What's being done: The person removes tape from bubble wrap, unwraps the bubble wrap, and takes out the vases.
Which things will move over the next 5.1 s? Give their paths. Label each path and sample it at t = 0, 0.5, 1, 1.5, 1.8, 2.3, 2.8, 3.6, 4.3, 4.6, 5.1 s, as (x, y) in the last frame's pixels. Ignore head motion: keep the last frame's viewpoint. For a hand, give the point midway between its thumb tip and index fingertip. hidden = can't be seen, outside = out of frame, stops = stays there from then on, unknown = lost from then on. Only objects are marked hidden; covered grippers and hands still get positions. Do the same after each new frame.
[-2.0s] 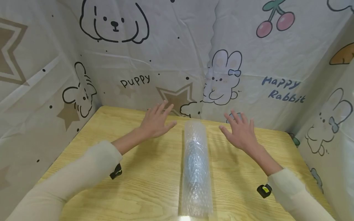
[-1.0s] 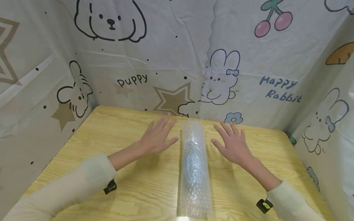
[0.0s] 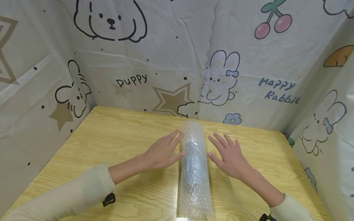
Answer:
left hand: (180, 142) (185, 151) (189, 156) (191, 159) (191, 161) (192, 162) unknown
right hand: (204, 144) (202, 149) (200, 153) (197, 159) (193, 161) stops

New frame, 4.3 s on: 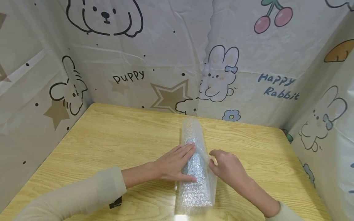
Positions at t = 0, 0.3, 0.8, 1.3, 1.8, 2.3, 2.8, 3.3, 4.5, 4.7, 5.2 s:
clear bubble wrap sheet: (196, 166) (196, 166) (197, 166) (196, 167) (196, 167) (197, 167) (197, 166) (197, 167) (197, 166) (200, 166) (203, 167)
right hand: (205, 155) (198, 150) (195, 145) (192, 145) (191, 144) (192, 143) (192, 143) (191, 143) (205, 138) (210, 140) (216, 145)

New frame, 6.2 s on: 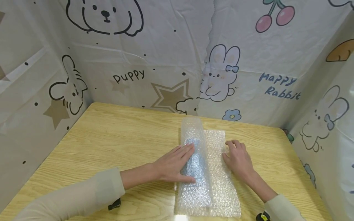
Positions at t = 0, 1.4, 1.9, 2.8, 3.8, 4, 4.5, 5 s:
light blue ceramic vase: (194, 163) (192, 163) (189, 162) (187, 163) (186, 163) (185, 163) hidden hidden
right hand: (219, 146) (191, 158) (184, 158) (187, 158) (185, 160) (182, 159) unknown

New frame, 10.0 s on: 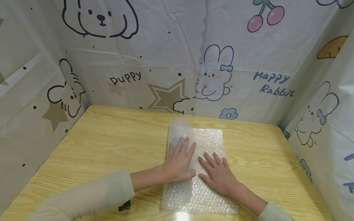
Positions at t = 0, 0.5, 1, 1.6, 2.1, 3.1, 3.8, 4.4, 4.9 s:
clear bubble wrap sheet: (194, 166) (194, 166) (194, 166) (193, 167) (191, 166) (186, 166) (183, 166) (181, 166) (178, 166)
left hand: (191, 154) (190, 151) (185, 147) (175, 143) (165, 141) (146, 142) (138, 148) (133, 146) (133, 142)

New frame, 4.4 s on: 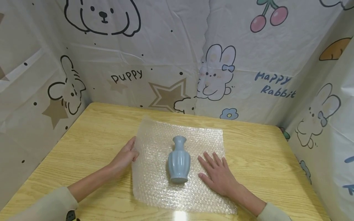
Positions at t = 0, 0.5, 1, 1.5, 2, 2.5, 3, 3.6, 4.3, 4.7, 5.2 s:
left hand: (133, 145) (133, 141) (144, 138) (159, 138) (171, 143) (178, 148) (180, 151) (180, 154) (181, 158) stops

